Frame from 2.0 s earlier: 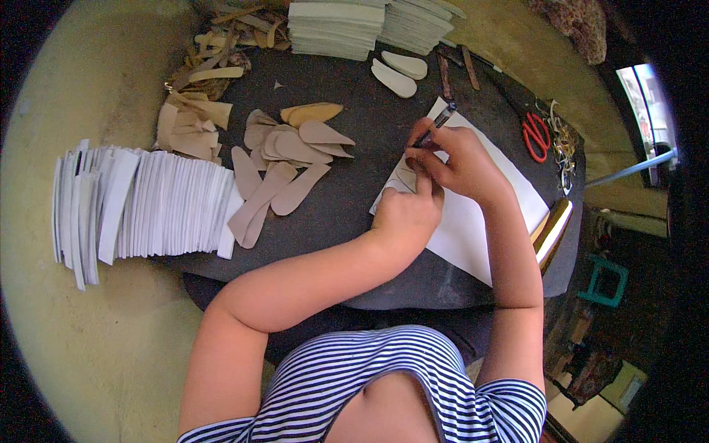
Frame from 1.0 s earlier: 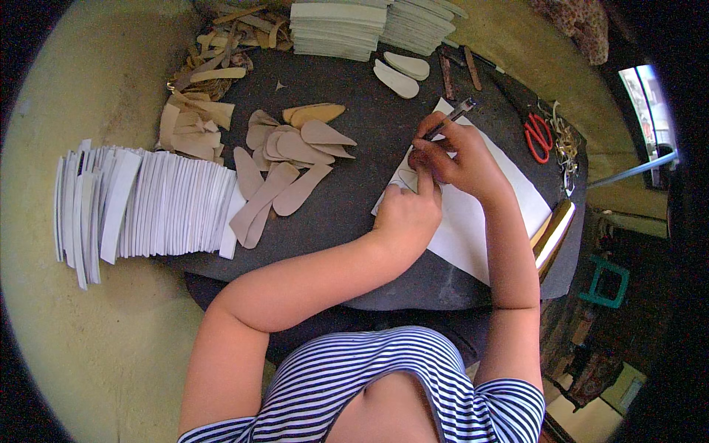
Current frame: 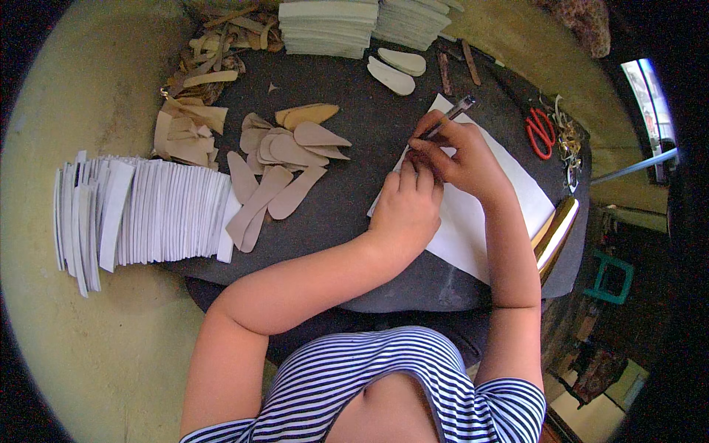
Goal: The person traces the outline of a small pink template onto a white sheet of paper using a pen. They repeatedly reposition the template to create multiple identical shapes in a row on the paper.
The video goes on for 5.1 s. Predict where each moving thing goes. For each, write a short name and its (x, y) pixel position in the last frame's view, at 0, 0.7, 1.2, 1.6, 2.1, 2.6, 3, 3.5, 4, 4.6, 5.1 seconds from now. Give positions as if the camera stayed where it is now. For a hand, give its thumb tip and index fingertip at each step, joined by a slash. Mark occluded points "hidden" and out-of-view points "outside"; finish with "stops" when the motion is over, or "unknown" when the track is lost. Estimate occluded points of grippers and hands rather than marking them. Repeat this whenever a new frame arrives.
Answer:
black and clear pen: (446, 117) (450, 117) (454, 124) (462, 138) (468, 141) (461, 139) (463, 144) (464, 144) (477, 170) stops
right hand: (416, 144)/(419, 134) (420, 140)/(424, 132) (425, 142)/(428, 137) (433, 152)/(436, 147) (440, 161)/(444, 156) (442, 159)/(446, 155) (443, 160)/(447, 157) (442, 165)/(446, 156) (449, 173)/(451, 167) (452, 175)/(453, 167) (449, 180)/(452, 171)

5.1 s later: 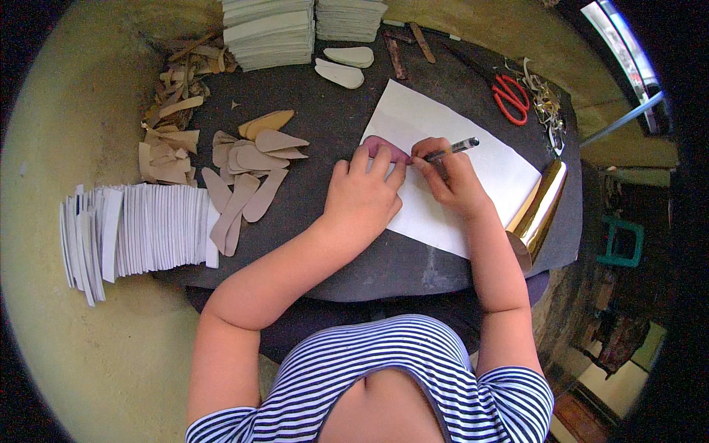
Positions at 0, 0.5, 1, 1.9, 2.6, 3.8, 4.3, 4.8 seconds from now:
black and clear pen: (446, 151) (447, 152) (448, 150) (440, 163) (440, 161) (445, 176) (441, 174) (441, 180)
left hand: (391, 198)/(399, 164) (391, 197)/(398, 165) (390, 198)/(397, 164) (377, 175)/(393, 154) (372, 160)/(391, 153) (371, 150)/(382, 142) stops
right hand: (417, 162)/(418, 153) (417, 162)/(418, 154) (417, 158)/(420, 151) (407, 168)/(410, 162) (407, 168)/(412, 160) (407, 174)/(416, 164) (402, 173)/(411, 164) (406, 177)/(409, 168)

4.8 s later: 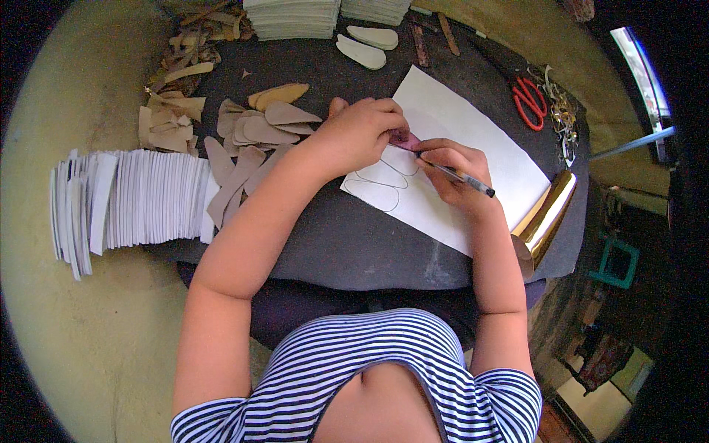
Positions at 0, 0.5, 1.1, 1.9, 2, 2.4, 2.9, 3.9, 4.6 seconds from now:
black and clear pen: (455, 174) (444, 175) (448, 173) (446, 169) (441, 167) (435, 167) (447, 162) (471, 142) (480, 135)
left hand: (383, 135)/(399, 132) (370, 137)/(400, 133) (369, 139)/(399, 133) (371, 139)/(398, 133) (371, 138)/(398, 133) (373, 135)/(398, 134) (373, 137)/(398, 134) (374, 140)/(398, 134) (382, 150)/(398, 101)
right hand: (419, 167)/(424, 157) (415, 165)/(415, 156) (415, 167)/(412, 155) (408, 163)/(410, 151) (405, 161)/(407, 149) (404, 160)/(402, 147) (407, 159)/(413, 147) (437, 147)/(442, 141) (441, 137)/(451, 135)

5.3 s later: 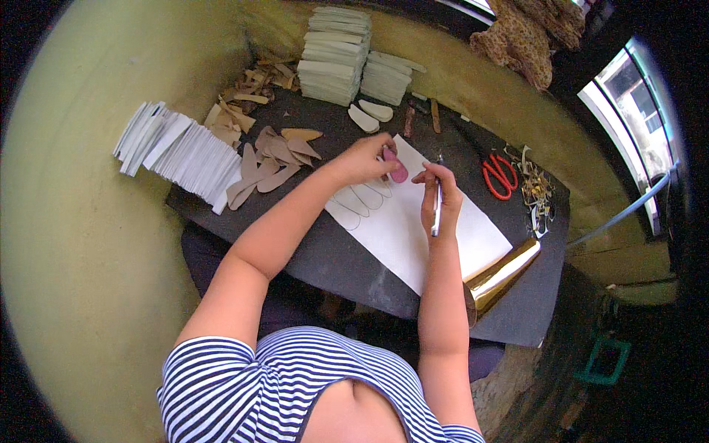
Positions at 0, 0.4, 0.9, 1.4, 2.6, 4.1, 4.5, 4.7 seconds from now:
black and clear pen: (438, 199) (417, 191) (412, 194) (409, 193) (417, 199) stops
pink teardrop template: (394, 166) (391, 174) (391, 180) stops
left hand: (398, 167)/(392, 154) (383, 164)/(388, 153) (387, 171)/(393, 164) (373, 166)/(379, 161) (375, 170)/(385, 163) stops
right hand: (422, 176)/(422, 167) (403, 179)/(406, 167) (397, 186)/(404, 169) (396, 195)/(400, 174) stops

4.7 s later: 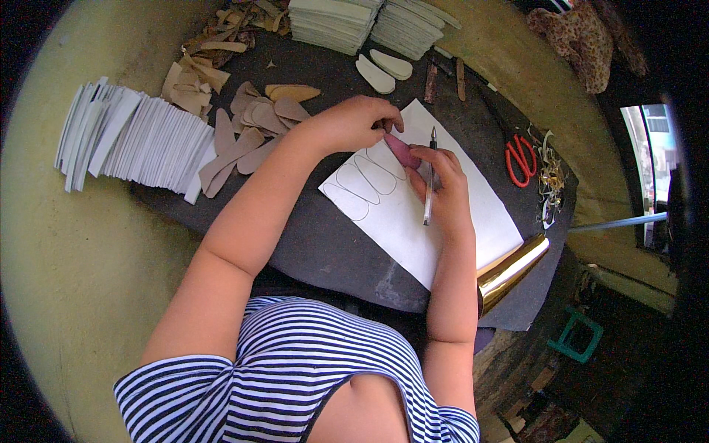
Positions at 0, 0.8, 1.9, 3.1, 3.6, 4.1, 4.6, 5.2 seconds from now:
black and clear pen: (430, 178) (431, 177) (430, 176) (427, 176) (426, 172) (425, 172) (425, 170) (472, 156)
left hand: (380, 134)/(397, 128) (370, 128)/(387, 136) (369, 132)/(386, 135) (372, 130)/(382, 133) (379, 156)/(386, 150) (369, 153)/(386, 146) (375, 180)/(393, 158) (383, 189)/(404, 158)
right hand: (411, 173)/(415, 152) (412, 172)/(416, 150) (412, 171)/(414, 150) (410, 171)/(411, 150) (410, 168)/(413, 147) (410, 167)/(411, 147) (413, 168)/(411, 146) (445, 146)/(441, 129)

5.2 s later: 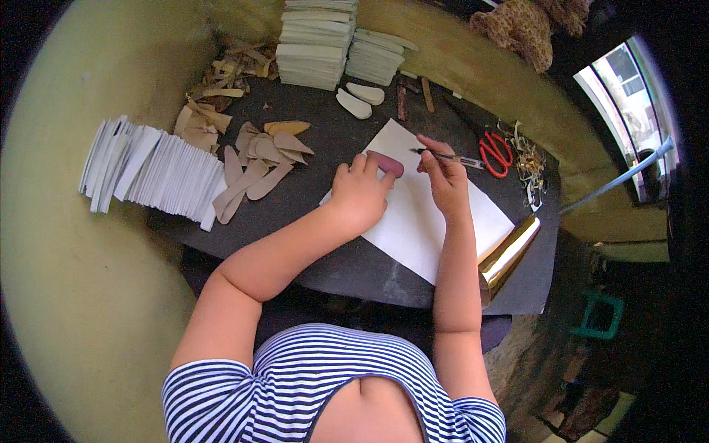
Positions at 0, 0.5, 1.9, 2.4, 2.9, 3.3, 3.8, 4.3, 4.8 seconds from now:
black and clear pen: (449, 157) (442, 153) (385, 125) (369, 130) (366, 135) (364, 135) (367, 127) (370, 126) (379, 127)
left hand: (377, 203)/(391, 173) (385, 204)/(394, 174) (404, 204)/(406, 183) (406, 198)/(406, 172) (404, 199)/(406, 177) (405, 200)/(406, 181) (403, 201)/(406, 182) stops
right hand: (423, 154)/(418, 140) (410, 156)/(413, 151) (375, 156)/(373, 144) (378, 156)/(373, 146) (374, 156)/(372, 146) (376, 156)/(370, 146) (374, 155)/(368, 145) (374, 153)/(370, 143) (375, 153)/(376, 142)

